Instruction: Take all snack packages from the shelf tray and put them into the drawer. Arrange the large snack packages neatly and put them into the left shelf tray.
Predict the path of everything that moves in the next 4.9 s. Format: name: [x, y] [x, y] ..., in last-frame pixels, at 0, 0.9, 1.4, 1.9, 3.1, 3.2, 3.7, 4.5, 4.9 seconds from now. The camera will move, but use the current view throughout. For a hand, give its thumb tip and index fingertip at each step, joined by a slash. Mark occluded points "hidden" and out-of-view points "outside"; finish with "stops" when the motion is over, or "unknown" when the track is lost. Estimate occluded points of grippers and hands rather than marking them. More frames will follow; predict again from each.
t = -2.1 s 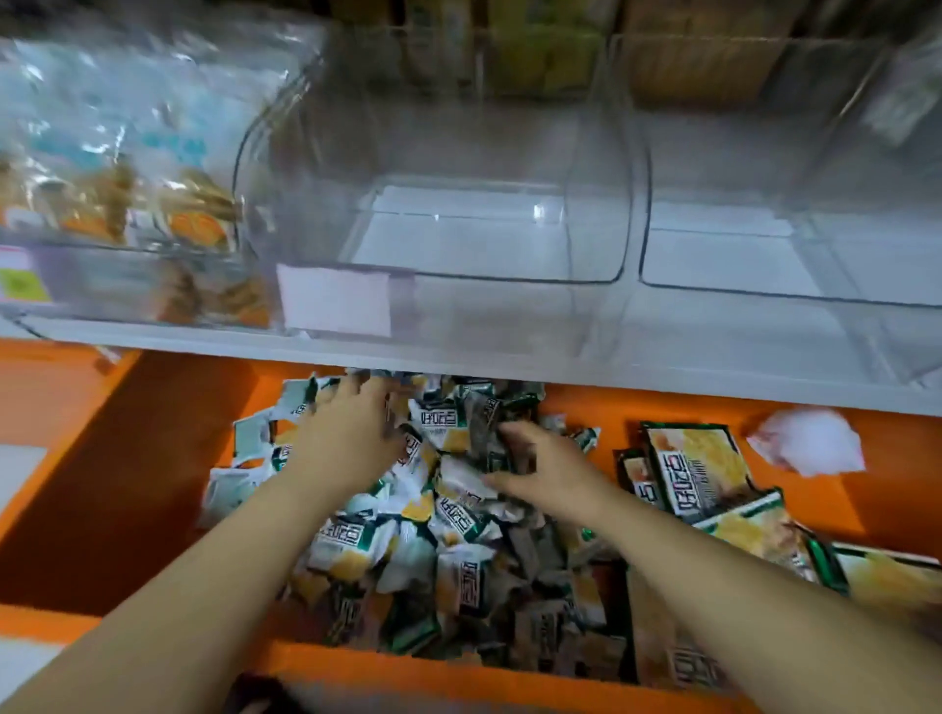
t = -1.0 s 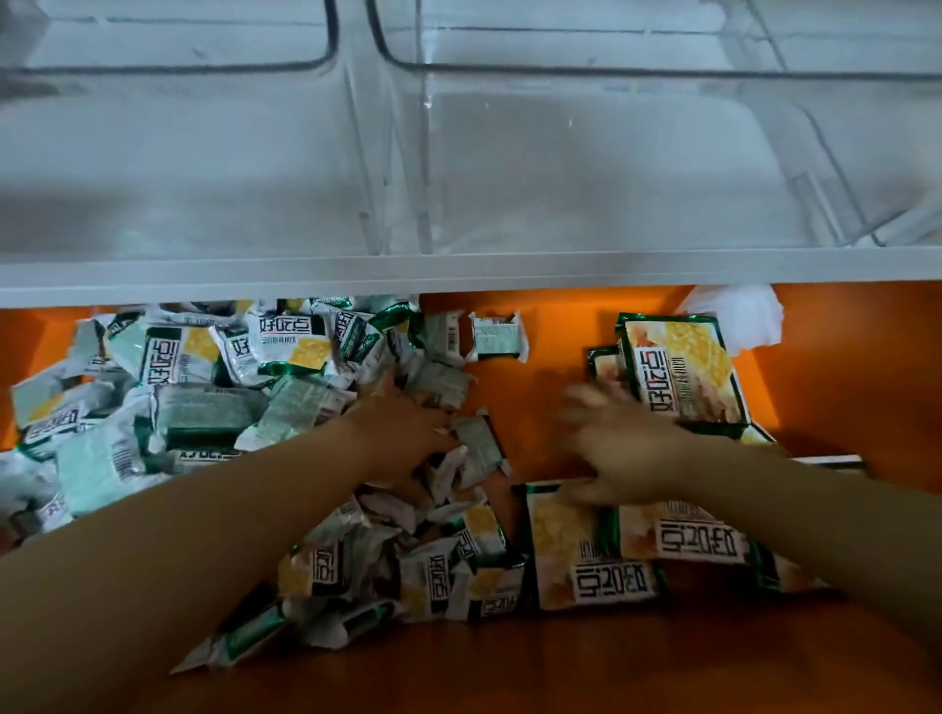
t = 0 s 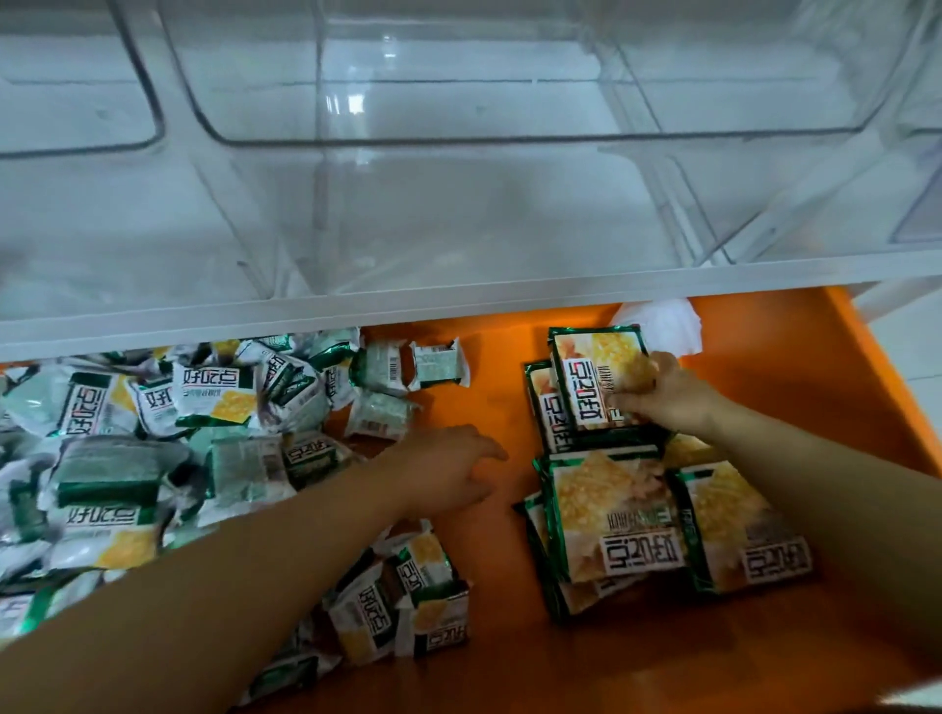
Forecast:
large green cracker package: [603, 380] [689, 406] [841, 452] [814, 600] hidden hidden hidden hidden outside
large green cracker package: [615, 515] [574, 537] outside hidden hidden hidden hidden hidden outside
left hand: [495, 481]/[511, 443] [574, 472]/[558, 431] [484, 448]/[449, 453] unknown
right hand: [605, 404]/[631, 374] [697, 377]/[712, 383] outside/[868, 418] unknown

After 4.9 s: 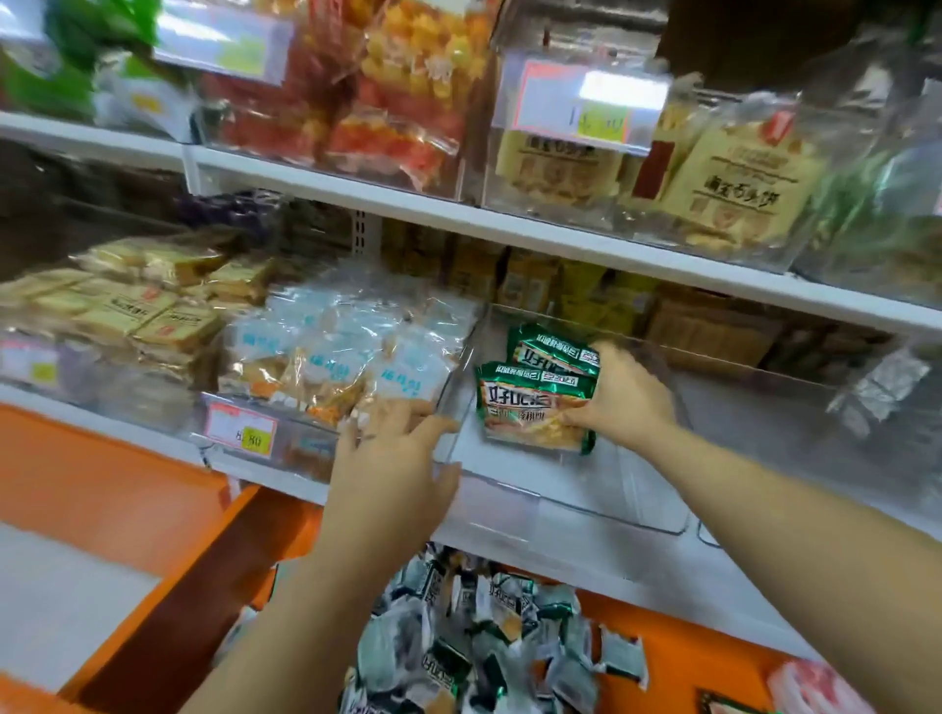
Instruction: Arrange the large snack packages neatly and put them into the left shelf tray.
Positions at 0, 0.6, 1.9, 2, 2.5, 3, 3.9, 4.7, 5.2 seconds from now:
large green cracker package: [536, 408] [525, 394] [521, 390] [519, 401] stops
large green cracker package: [556, 350] [530, 347] stops
large green cracker package: [729, 705] [729, 705] [729, 705] [729, 705] [729, 705] [729, 705] outside outside outside
large green cracker package: outside outside outside outside outside outside [708, 705] [689, 701] [687, 688]
left hand: [455, 449]/[456, 405] [443, 468]/[445, 447] [455, 476]/[458, 452] [499, 503]/[501, 486] outside/[724, 697] outside [675, 685]/[639, 618] [656, 689]/[633, 633] [650, 674]/[625, 616]
right hand: [555, 417]/[581, 363] [539, 394]/[554, 345] [555, 407]/[558, 382] [595, 439]/[588, 432] outside outside outside outside/[723, 701] outside

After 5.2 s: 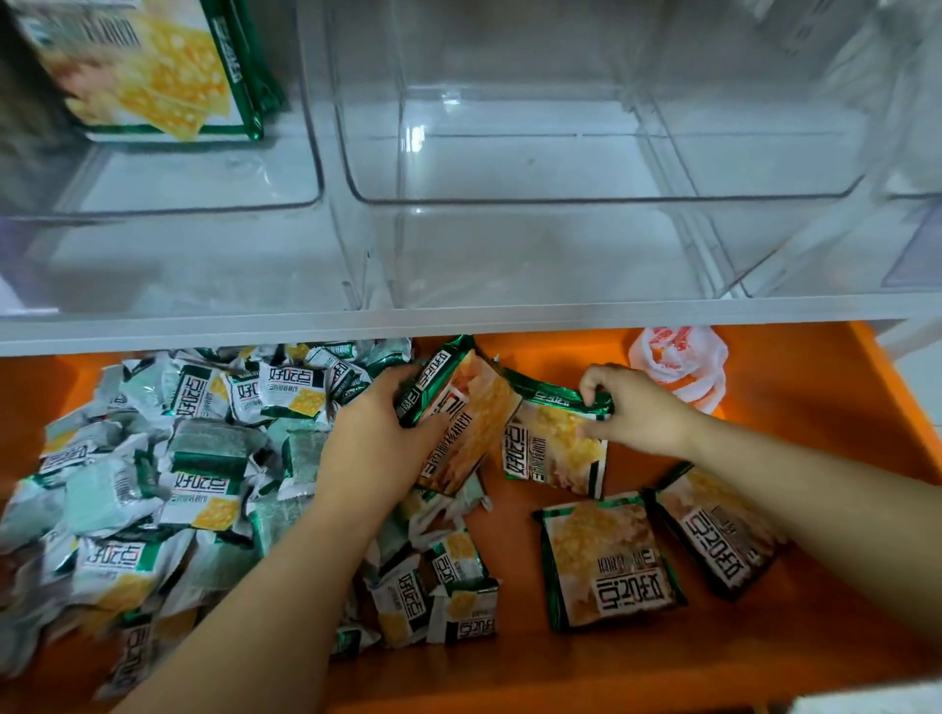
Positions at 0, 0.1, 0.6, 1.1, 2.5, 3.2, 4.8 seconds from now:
large green cracker package: [555, 437] [575, 443] [634, 538] hidden outside stops
large green cracker package: [456, 415] [451, 415] [313, 492] hidden outside [73, 98] [154, 105]
left hand: [444, 406]/[417, 352] [436, 402]/[404, 348] [288, 453]/[266, 356] unknown
right hand: [575, 433]/[586, 406] [595, 434]/[601, 396] [703, 508]/[672, 360] unknown

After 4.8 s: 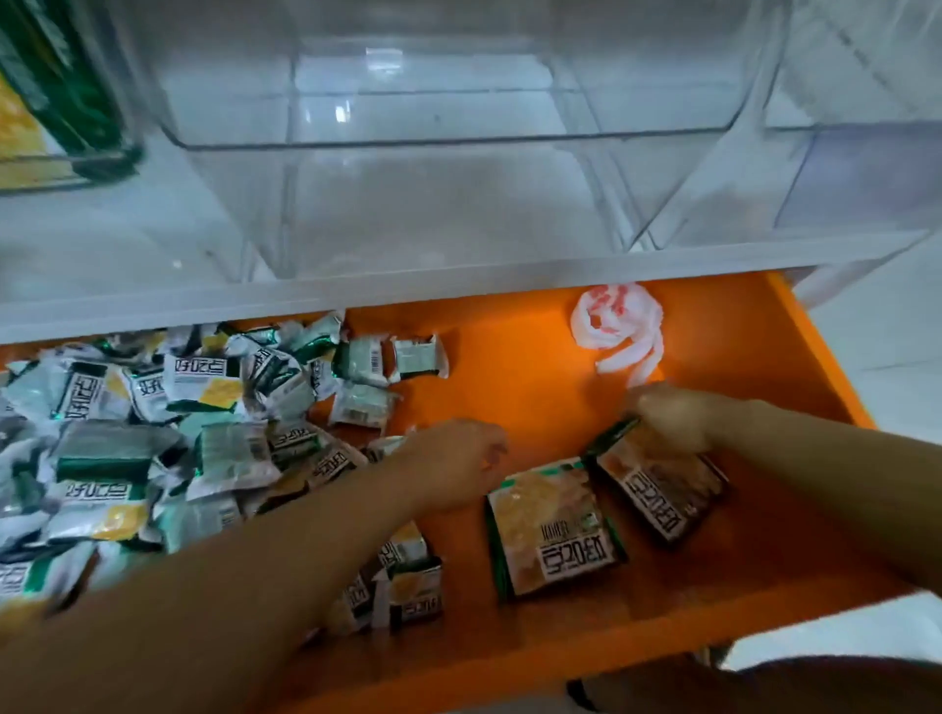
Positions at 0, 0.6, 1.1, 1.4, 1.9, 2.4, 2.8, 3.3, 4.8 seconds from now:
large green cracker package: [552, 527] [553, 527] [531, 496] [404, 524] hidden hidden hidden hidden outside
large green cracker package: [658, 478] [684, 498] [633, 499] [602, 531] hidden hidden outside hidden outside
left hand: [508, 462]/[512, 441] [555, 488]/[535, 444] [524, 506]/[520, 450] [407, 496]/[416, 378] unknown
right hand: [607, 459]/[598, 427] [653, 491]/[612, 442] [663, 468]/[654, 450] unknown

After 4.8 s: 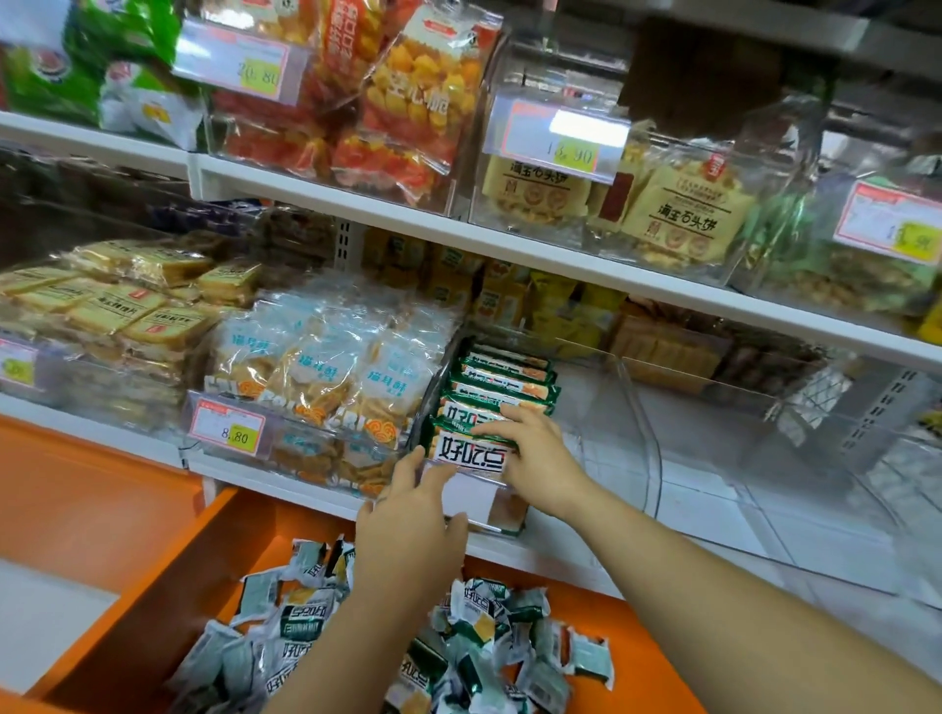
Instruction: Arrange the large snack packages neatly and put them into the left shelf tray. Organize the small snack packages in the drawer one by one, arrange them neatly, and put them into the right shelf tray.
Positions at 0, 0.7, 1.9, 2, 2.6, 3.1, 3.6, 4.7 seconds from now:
handful of small snack packets: hidden hidden [455, 691] [450, 690] [424, 680] [485, 665] [751, 632] [697, 481]
left hand: [462, 501]/[450, 452] [463, 604]/[466, 586] outside/[466, 628] outside/[454, 620] outside/[421, 613] outside/[495, 595] [748, 712]/[758, 529] [670, 486]/[662, 475]
right hand: [514, 450]/[468, 424] [540, 668]/[529, 642] outside/[455, 622] outside/[454, 627] outside/[430, 620] outside/[493, 600] [738, 692]/[747, 522] [746, 486]/[728, 451]

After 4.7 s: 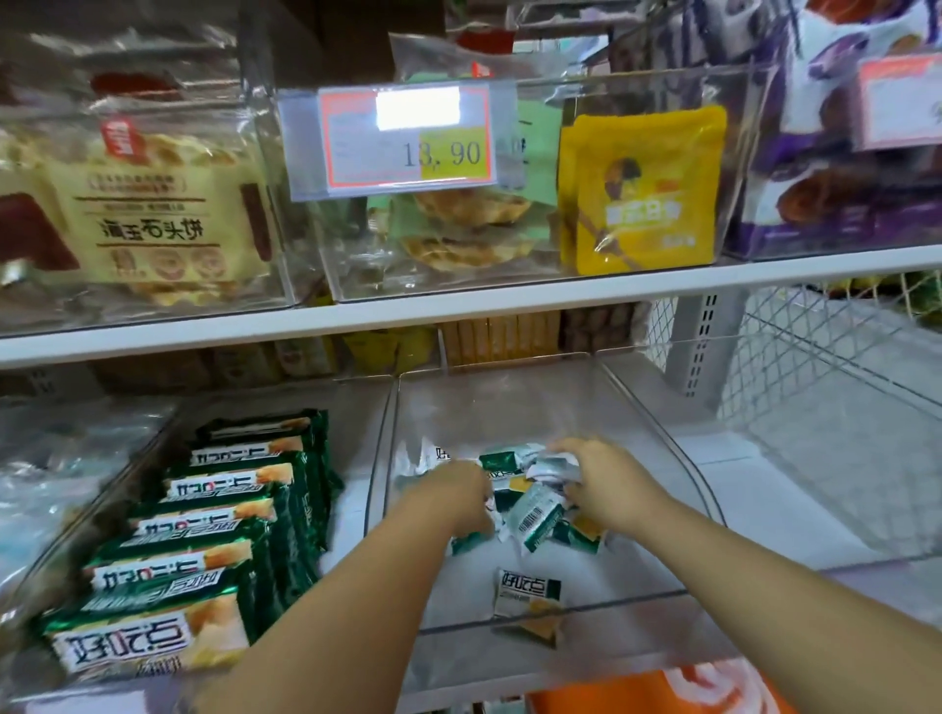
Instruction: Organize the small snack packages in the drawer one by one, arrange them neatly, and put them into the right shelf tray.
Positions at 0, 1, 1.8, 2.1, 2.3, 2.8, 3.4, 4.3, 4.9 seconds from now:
handful of small snack packets: [518, 493] hidden [529, 522] stops
small green-white snack packet: hidden [506, 506] [436, 484] [373, 457] [368, 454] [355, 460] [330, 479] [462, 491] [454, 472]
small green-white snack packet: hidden [601, 525] [481, 503] [422, 470] [417, 464] [400, 469] [376, 492] [484, 509] [474, 497]
small green-white snack packet: [527, 605] [527, 605] [527, 605] [509, 605] [487, 617] [443, 617] [486, 524] [524, 496] [514, 511]
left hand: [484, 516]/[482, 500] [532, 496]/[526, 456] [491, 521]/[439, 403] [441, 475]/[380, 378] [420, 471]/[368, 383] [403, 476]/[353, 397] [377, 503]/[325, 413] [472, 493]/[466, 441] [501, 535]/[464, 406]
right hand: [567, 481]/[541, 443] [589, 489]/[602, 485] [556, 535]/[550, 521] [537, 601]/[537, 582] [511, 608]/[524, 601] [448, 605]/[457, 586] [476, 519]/[485, 460] [519, 479]/[494, 437] [518, 494]/[484, 464]

